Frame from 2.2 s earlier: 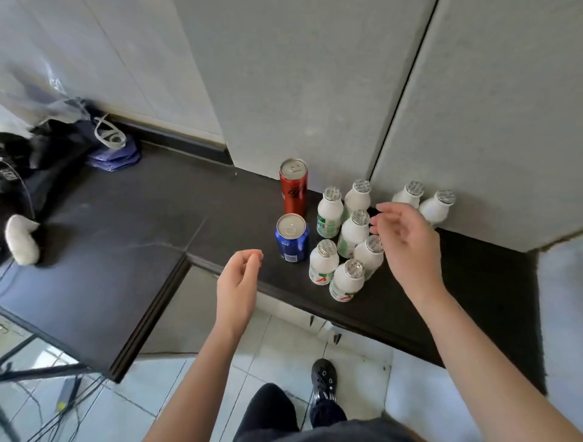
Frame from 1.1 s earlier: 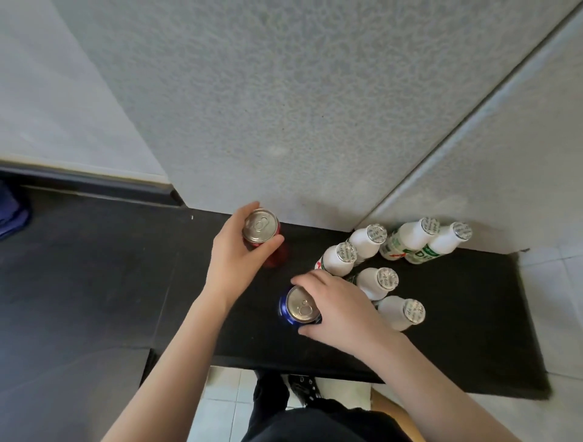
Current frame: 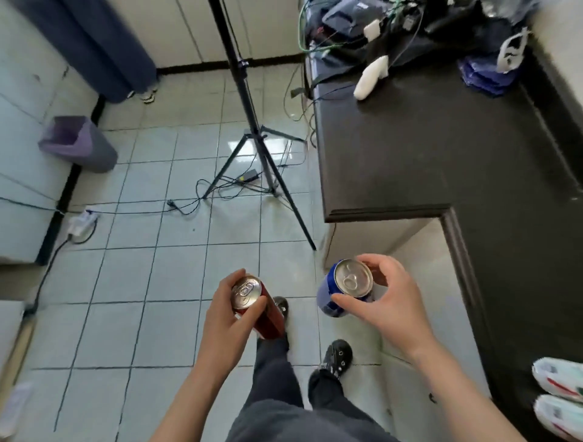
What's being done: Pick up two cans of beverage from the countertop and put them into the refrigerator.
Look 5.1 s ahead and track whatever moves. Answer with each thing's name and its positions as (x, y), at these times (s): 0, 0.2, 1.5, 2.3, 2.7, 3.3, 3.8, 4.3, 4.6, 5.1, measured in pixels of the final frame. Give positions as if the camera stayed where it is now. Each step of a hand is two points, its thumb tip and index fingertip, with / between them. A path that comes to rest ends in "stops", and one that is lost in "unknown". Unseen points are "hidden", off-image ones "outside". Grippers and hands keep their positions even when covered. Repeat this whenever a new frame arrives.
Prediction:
red soda can: (258, 307) (211, 320) outside outside hidden hidden hidden outside stops
blue soda can: (344, 287) (277, 293) outside outside outside outside outside outside outside outside
left hand: (263, 299)/(250, 273) (211, 311)/(192, 288) outside outside unknown
right hand: (331, 303)/(349, 264) (261, 309)/(272, 267) outside outside outside outside outside outside outside outside

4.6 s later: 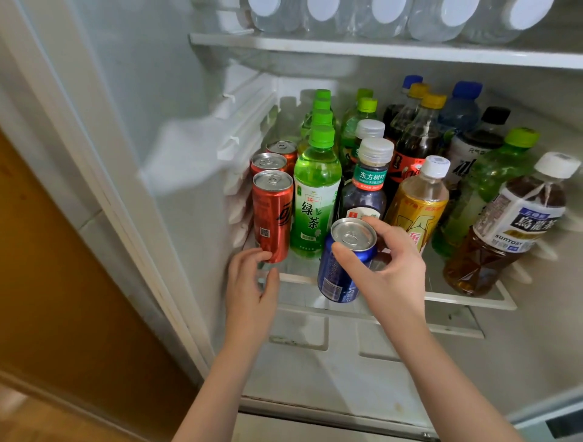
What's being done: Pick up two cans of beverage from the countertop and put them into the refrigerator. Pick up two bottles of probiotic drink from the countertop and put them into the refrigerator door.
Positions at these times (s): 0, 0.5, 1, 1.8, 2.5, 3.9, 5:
blue soda can: (346, 260) (333, 251) (325, 246) (419, 260) (419, 256) hidden hidden
left hand: (272, 267)/(273, 253) (324, 291)/(302, 257) (319, 280)/(303, 247) (317, 286)/(317, 279) (315, 301)/(315, 292) unknown
right hand: (337, 246)/(357, 216) (319, 237)/(353, 220) (312, 247)/(347, 211) (413, 261)/(452, 228) (414, 329)/(456, 299) unknown

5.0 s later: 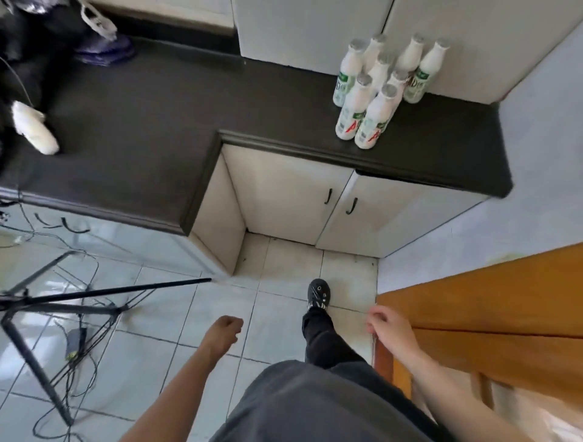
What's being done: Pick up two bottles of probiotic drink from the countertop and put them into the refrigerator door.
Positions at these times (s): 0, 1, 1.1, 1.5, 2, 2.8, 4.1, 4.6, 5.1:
white probiotic drink bottle: (353, 108) (359, 97) (357, 95) (344, 95) (302, 173) (234, 441) hidden hidden hidden
white probiotic drink bottle: (375, 118) (378, 104) (377, 100) (378, 101) (348, 144) (235, 369) hidden hidden hidden
left hand: (241, 323)/(242, 327) (373, 90)/(371, 77) (370, 88)/(367, 79) (350, 76)/(348, 77) (285, 154)/(287, 155) outside unknown
right hand: (369, 314)/(366, 310) (378, 97)/(388, 89) (378, 92)/(386, 88) (380, 91)/(383, 97) (353, 126)/(346, 133) (214, 345)/(214, 347) unknown

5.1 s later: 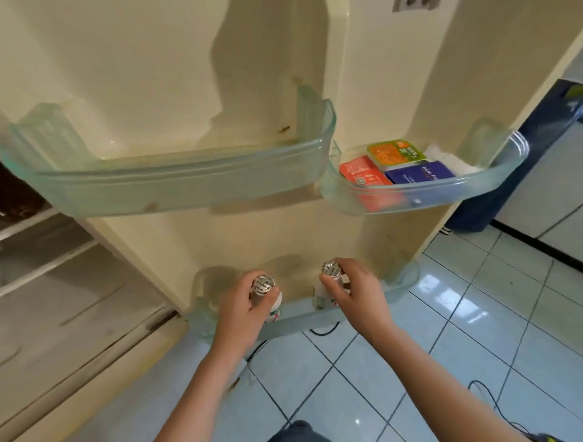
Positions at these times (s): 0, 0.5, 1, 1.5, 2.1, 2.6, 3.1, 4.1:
white probiotic drink bottle: (267, 297) (273, 272) stops
left hand: (276, 287)/(272, 277) (333, 318)/(335, 305) outside outside outside unknown
right hand: (322, 274)/(328, 262) (406, 327)/(402, 317) outside outside unknown

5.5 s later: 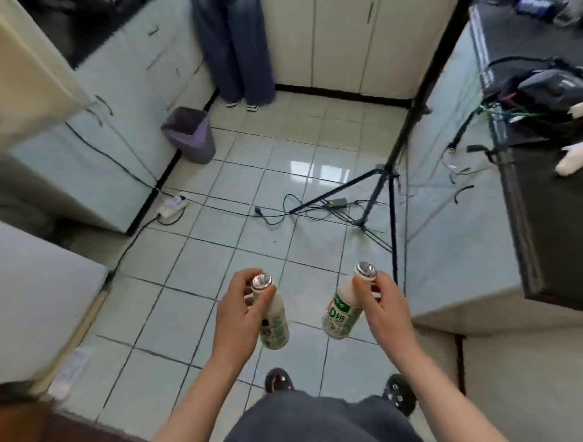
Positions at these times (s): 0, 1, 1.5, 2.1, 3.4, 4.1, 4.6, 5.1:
white probiotic drink bottle: (271, 313) outside outside outside outside stops
white probiotic drink bottle: (348, 303) outside outside outside outside stops
left hand: (272, 286)/(268, 276) outside outside outside (39, 106)/(47, 108) (242, 258)/(243, 260) (355, 272)/(350, 271) (507, 352)/(493, 346)
right hand: (354, 275)/(353, 285) outside outside outside (145, 162)/(153, 163) (275, 381)/(265, 381) (343, 433)/(333, 427) outside

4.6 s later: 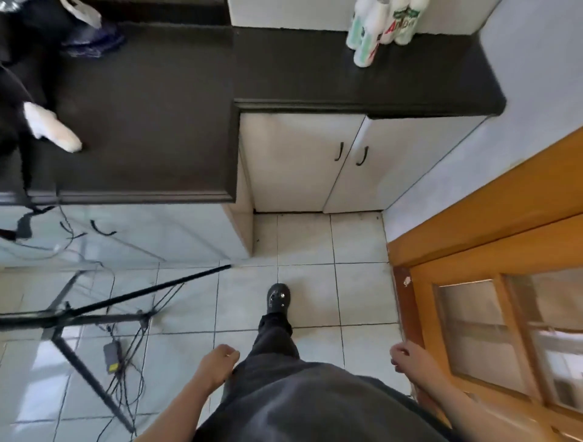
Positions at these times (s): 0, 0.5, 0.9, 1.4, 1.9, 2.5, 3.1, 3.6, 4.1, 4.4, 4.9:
white probiotic drink bottle: (370, 35) (370, 35) (370, 35) (370, 40) (363, 51) (332, 87) (318, 165) (325, 347) outside outside hidden
white probiotic drink bottle: (410, 18) (410, 18) (410, 18) (410, 18) (415, 17) (384, 54) (323, 117) (307, 278) outside outside hidden
left hand: (235, 355)/(235, 363) (285, 209)/(282, 217) (320, 107)/(324, 111) (389, 6)/outside (375, 6)/outside (331, 45)/(329, 28) (313, 140)/(307, 125) (328, 376)/(319, 379) outside outside unknown
right hand: (391, 350)/(389, 358) (382, 255)/(379, 257) (401, 126)/(398, 123) outside outside (401, 14)/(398, 14) (328, 75)/(322, 89) (303, 271)/(302, 267) outside outside unknown

